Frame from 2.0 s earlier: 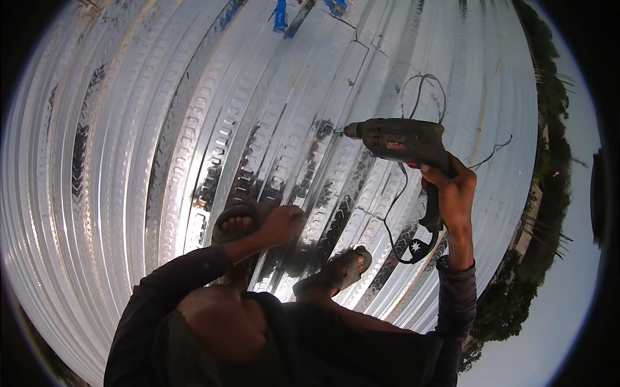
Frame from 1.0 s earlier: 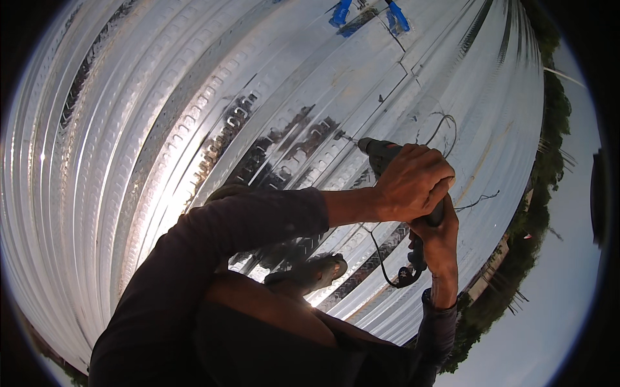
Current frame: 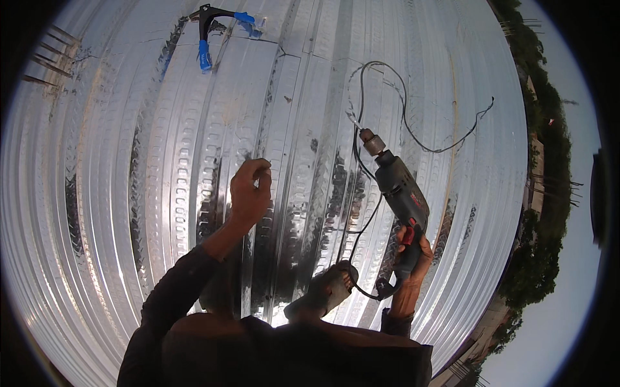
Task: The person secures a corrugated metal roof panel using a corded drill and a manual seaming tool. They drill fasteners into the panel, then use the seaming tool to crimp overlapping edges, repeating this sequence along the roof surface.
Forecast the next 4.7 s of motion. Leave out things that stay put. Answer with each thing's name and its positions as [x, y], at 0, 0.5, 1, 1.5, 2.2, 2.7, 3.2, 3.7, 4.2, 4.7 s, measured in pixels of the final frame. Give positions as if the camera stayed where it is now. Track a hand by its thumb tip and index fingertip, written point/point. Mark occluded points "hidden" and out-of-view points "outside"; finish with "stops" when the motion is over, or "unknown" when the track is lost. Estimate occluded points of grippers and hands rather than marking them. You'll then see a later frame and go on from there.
black corded drill: [401, 192] [387, 198] [385, 201] [388, 200] [388, 193] stops
clear plastic bag of rivets: [254, 26] [254, 26] [258, 26] [229, 115] [230, 130] [225, 138] [224, 138] [222, 138] [223, 134] [220, 133]
left hand: [264, 173]/[265, 167] [253, 185]/[254, 179] [250, 37]/[238, 33] [210, 136]/[210, 136] [212, 163]/[217, 160] [221, 157]/[215, 152] [212, 164]/[219, 153] [222, 158]/[219, 157] [221, 152]/[216, 147] [215, 154]/[211, 151]
right hand: [422, 234]/[411, 219] [392, 236]/[386, 222] [388, 233]/[382, 224] [391, 228]/[379, 227] [279, 163]/[281, 139] [239, 135]/[228, 123] [238, 133]/[227, 122] [235, 134]/[226, 124] [230, 141]/[226, 128] [233, 137]/[225, 122]

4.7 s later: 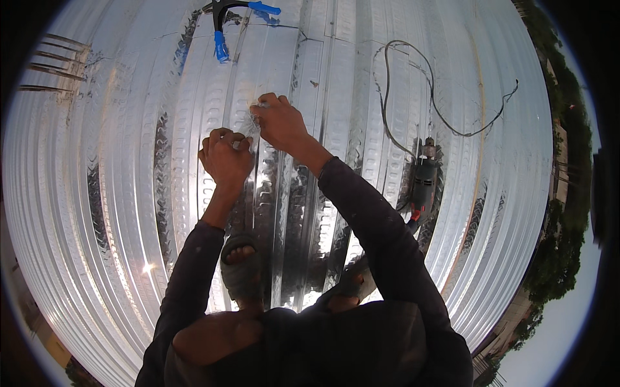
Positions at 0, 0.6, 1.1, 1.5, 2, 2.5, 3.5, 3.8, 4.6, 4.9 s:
blue-handled rivet gun: [221, 7] [221, 7] [221, 7] [221, 7] [221, 7] [227, 6] [348, 185] [345, 165] [338, 155] [341, 153]
left hand: [245, 141]/[241, 139] [264, 162]/[260, 157] [293, 185]/[292, 181] [293, 187]/[292, 183] [290, 183]/[289, 178] [292, 188]/[292, 184] [318, 170]/[333, 177] [316, 144]/[331, 154] [319, 137]/[325, 137] [322, 137]/[328, 136]
right hand: [263, 123]/[253, 109] [273, 168]/[269, 160] [320, 136]/[322, 133] [322, 135]/[324, 133] [317, 148]/[322, 130] [278, 14]/[279, 5] [359, 209]/[357, 195] [356, 182]/[355, 180] [341, 168]/[343, 172] [344, 166]/[345, 169]

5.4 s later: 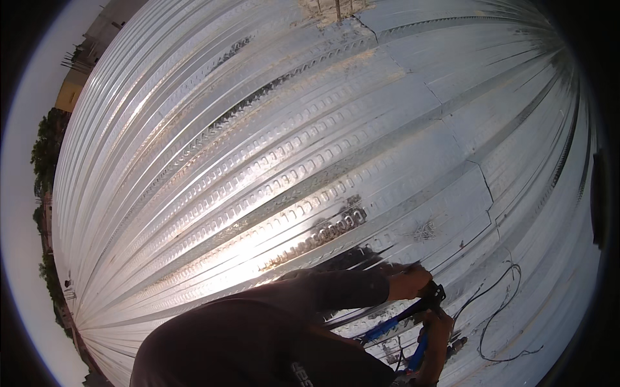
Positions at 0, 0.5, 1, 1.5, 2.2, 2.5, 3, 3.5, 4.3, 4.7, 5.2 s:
blue-handled rivet gun: [429, 299] [430, 301] [429, 300] [436, 297] [431, 291] [425, 291] [428, 292] [424, 294] [427, 301] [425, 297] [444, 293]
left hand: [415, 286]/[421, 279] [419, 291]/[422, 285] [419, 292]/[417, 283] [422, 289]/[421, 284] [393, 299]/[386, 314] [387, 296]/[388, 309] [386, 296]/[386, 309] [384, 296]/[387, 305] [389, 308]/[389, 311] [374, 329]/[388, 312] [380, 308]/[380, 288]
right hand: [427, 311]/[424, 309] [431, 311]/[427, 311] [428, 313]/[425, 311] [424, 305]/[422, 309] [401, 306]/[410, 310] [392, 300]/[397, 301] [397, 301]/[399, 312] [392, 296]/[396, 297] [400, 300]/[402, 305] [393, 294]/[398, 293] [444, 320]/[421, 307]

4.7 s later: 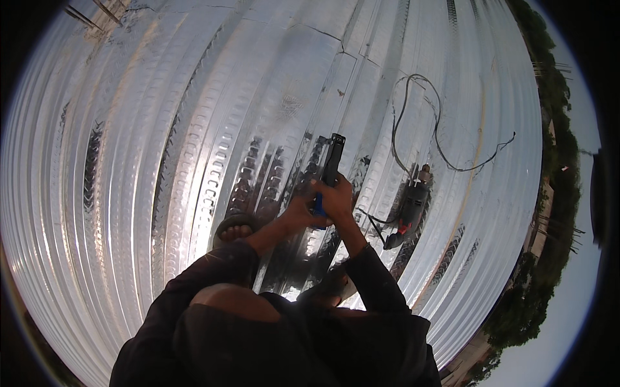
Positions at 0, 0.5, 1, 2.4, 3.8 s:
black corded drill: [414, 201] [414, 201] [414, 201] [413, 195] [342, 365]
blue-handled rivet gun: [332, 158] [321, 136] [185, 120] [245, 122] hidden
left hand: [327, 222]/[328, 199] [307, 200]/[294, 185] [213, 172]/[218, 184] [239, 173]/[231, 178] [263, 310]/[273, 305]
right hand: [315, 181]/[322, 177] [365, 162]/[338, 169] [338, 101]/[340, 97] [411, 215]/[404, 211] outside

